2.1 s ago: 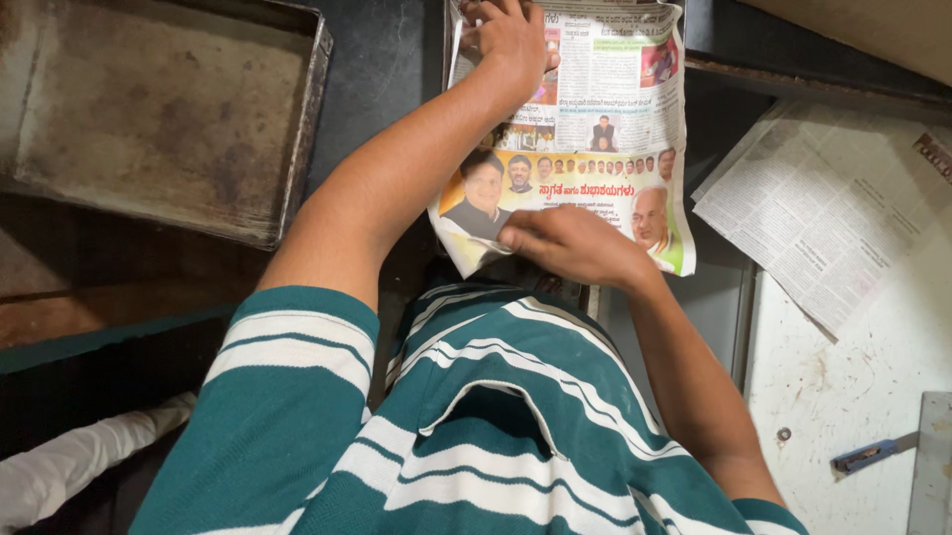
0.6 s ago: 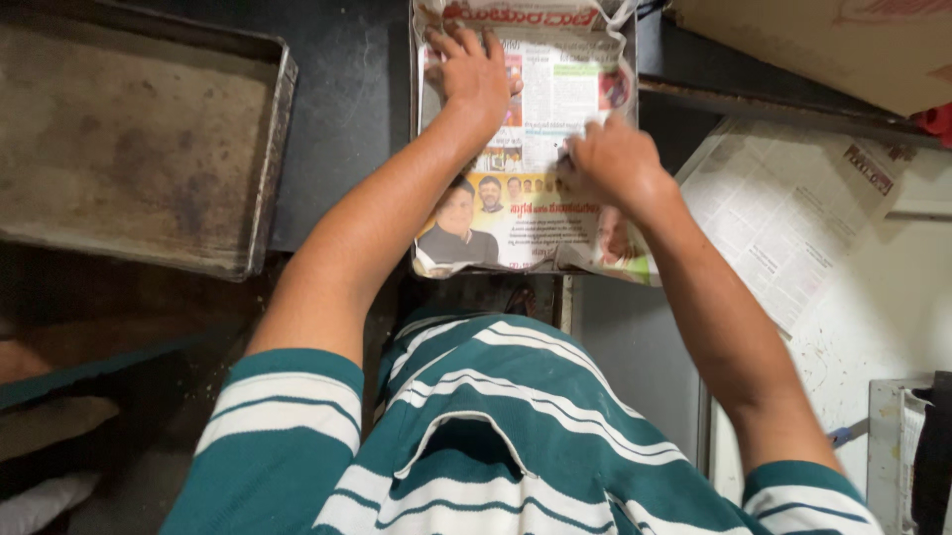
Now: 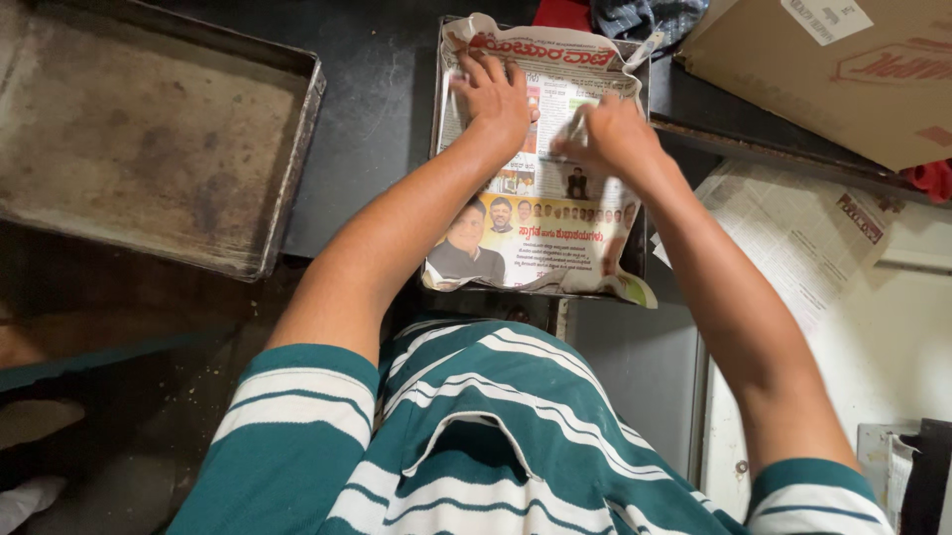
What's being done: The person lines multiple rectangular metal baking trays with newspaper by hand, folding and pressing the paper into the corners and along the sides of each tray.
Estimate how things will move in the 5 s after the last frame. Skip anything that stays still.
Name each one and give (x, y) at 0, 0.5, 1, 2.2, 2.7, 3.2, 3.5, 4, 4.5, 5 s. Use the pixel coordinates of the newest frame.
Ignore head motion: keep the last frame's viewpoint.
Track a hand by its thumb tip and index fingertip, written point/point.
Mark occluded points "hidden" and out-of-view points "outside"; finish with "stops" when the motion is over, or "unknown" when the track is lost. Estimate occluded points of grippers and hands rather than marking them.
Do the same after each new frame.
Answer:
rectangular metal baking tray: (538, 156) (538, 156) (538, 156) (538, 156) (538, 156) (648, 230) (773, 265) (723, 222) (625, 168) (536, 172)
newspaper sheet with colorful portraits: (538, 160) (548, 163) (541, 174) (542, 179) (594, 196) (662, 237) (789, 277) (746, 238) (637, 178) (555, 177)
left hand: (536, 115)/(508, 59) (537, 117)/(512, 61) (543, 139)/(531, 78) (548, 137)/(528, 103) (546, 139)/(530, 71) (649, 191)/(670, 142) (839, 255)/outside (736, 178)/(768, 116) (553, 133)/(540, 88) (486, 157)/(461, 108)
right hand: (558, 154)/(586, 126) (557, 143)/(606, 95) (553, 164)/(594, 113) (458, 277)/(449, 213) (562, 266)/(573, 231) (607, 289)/(644, 226) (680, 260)/(770, 233) (677, 279)/(717, 250) (607, 269)/(624, 215) (579, 239)/(595, 174)

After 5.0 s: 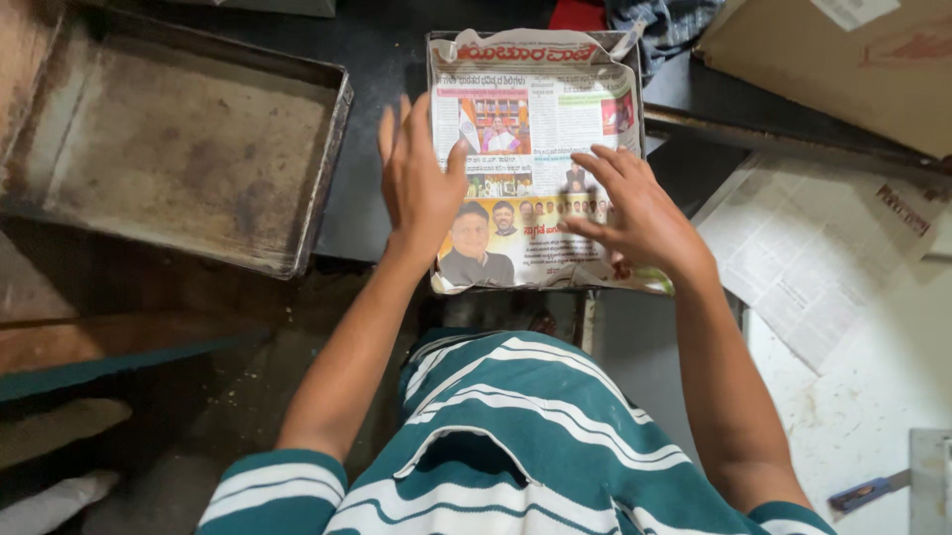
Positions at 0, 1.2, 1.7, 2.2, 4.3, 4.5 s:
newspaper sheet with colorful portraits: (535, 163) (526, 163) (531, 146) (501, 161) (525, 174) (531, 183)
right hand: (565, 226)/(578, 157) (463, 286)/(456, 277) (532, 240)/(554, 226) (529, 299)/(542, 283) (427, 296)/(436, 284) (427, 312)/(440, 293)

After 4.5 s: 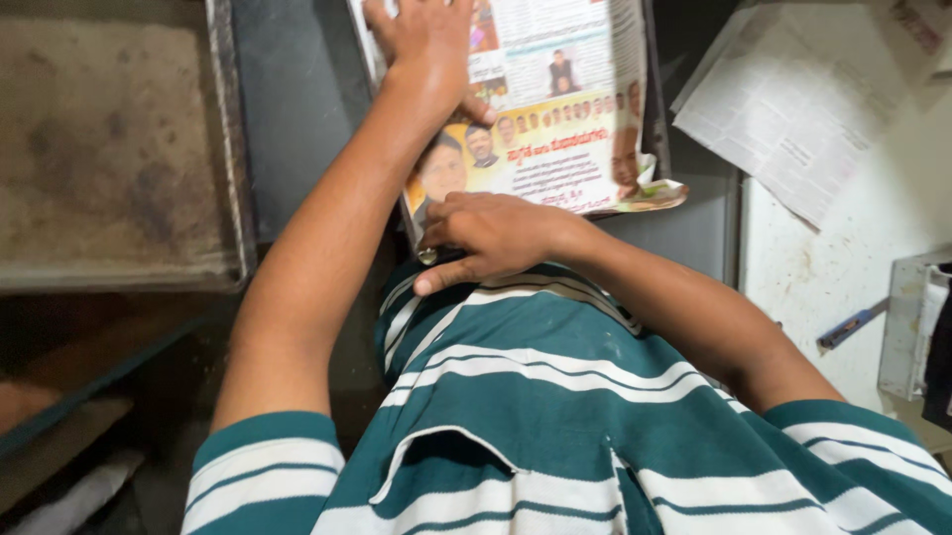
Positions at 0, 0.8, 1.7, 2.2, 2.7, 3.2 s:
rectangular metal baking tray: (513, 82) (513, 82) (516, 73) (541, 80) (537, 78) (529, 78)
left hand: (486, 125)/outside (487, 129)/outside outside outside outside outside
right hand: (427, 296)/(432, 258) (526, 100)/(554, 91) outside outside stops

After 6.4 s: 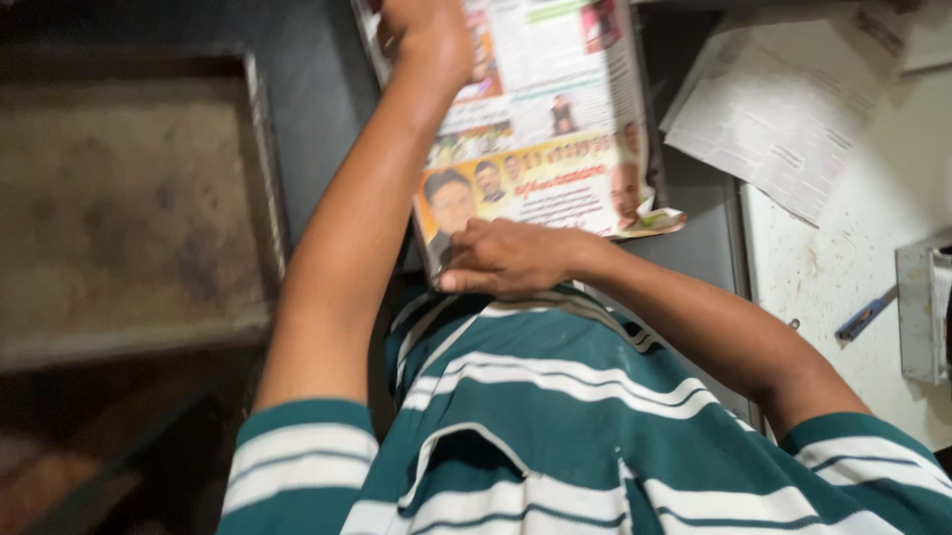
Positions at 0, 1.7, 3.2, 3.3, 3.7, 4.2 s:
rectangular metal baking tray: (518, 111) (510, 93) hidden hidden hidden hidden
newspaper sheet with colorful portraits: (521, 116) (532, 93) hidden hidden hidden hidden
right hand: (447, 286)/(455, 283) (584, 130)/(579, 113) unknown

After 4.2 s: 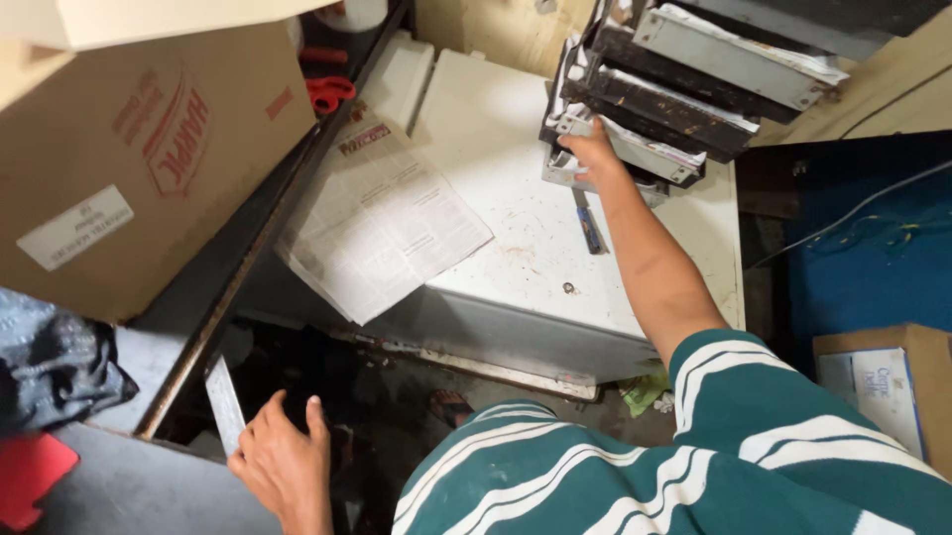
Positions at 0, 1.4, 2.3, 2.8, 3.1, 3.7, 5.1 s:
stained rectangular metal baking tray: hidden outside outside outside (224, 511) outside (239, 530)
newspaper sheet with mostly text: (384, 215) (384, 215) (384, 215) (389, 178) (397, 176) (285, 367) (217, 534)
left hand: (313, 402)/(278, 396) (236, 488)/(191, 485) outside outside outside outside/(162, 514) outside
right hand: (559, 135)/(598, 111) (399, 239)/(380, 216) (376, 238)/(372, 216) (401, 227)/(403, 223) (416, 191)/(421, 187) (326, 404)/(331, 398) (245, 489)/(218, 414)

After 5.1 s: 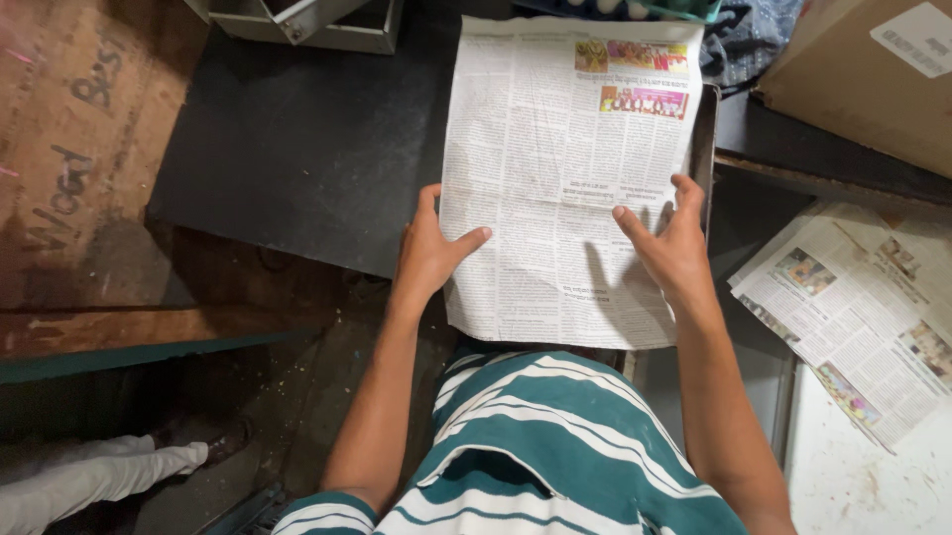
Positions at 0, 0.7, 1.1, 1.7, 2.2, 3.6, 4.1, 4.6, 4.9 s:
stained rectangular metal baking tray: (595, 215) (586, 203) (586, 193) (619, 186) (594, 214) stops
newspaper sheet with mostly text: (565, 186) (555, 184) (564, 197) (618, 195) (593, 210) (587, 206) (597, 212) (610, 213) (608, 215)
left hand: (489, 235)/(446, 191) (488, 229)/(447, 184) (489, 225)/(454, 177) (528, 239)/(488, 166) (573, 183)/(541, 66) (586, 149)/(590, 74) (539, 39)/(534, 24) (553, 31)/(546, 21) (544, 96)/(512, 38)
right hand: (617, 211)/(678, 176) (632, 160)/(702, 127) (659, 140)/(685, 129) (769, 113)/(764, 126) (703, 157)/(735, 126) (589, 124)/(613, 88) (584, 126)/(614, 90) (593, 123)/(627, 85) (596, 125)/(625, 89)

